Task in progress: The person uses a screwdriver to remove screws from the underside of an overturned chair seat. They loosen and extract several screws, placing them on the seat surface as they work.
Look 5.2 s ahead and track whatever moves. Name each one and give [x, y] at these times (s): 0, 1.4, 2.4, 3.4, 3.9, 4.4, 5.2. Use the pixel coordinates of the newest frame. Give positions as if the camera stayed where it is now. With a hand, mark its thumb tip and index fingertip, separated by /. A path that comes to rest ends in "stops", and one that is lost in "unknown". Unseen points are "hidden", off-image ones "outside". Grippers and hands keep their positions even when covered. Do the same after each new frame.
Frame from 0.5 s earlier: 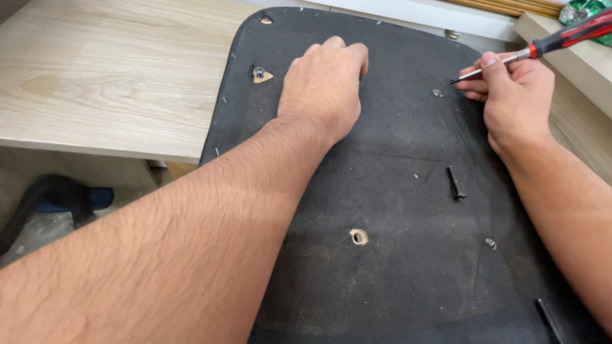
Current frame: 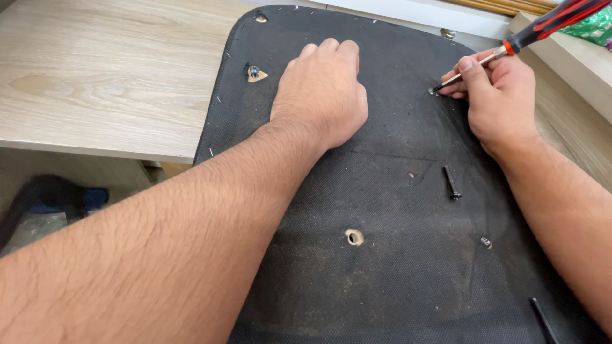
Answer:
red and black screwdriver: [521, 40] [505, 33] [497, 25] [513, 22] [528, 32] [539, 52] [451, 64]
left hand: [350, 83]/[346, 72] [362, 83]/[344, 74] stops
right hand: [466, 58]/[458, 67] [455, 60]/[462, 50] [460, 63]/[459, 51] [461, 63]/[470, 39] [467, 57]/[467, 43] [479, 63]/[513, 38] [459, 78]/[463, 65]

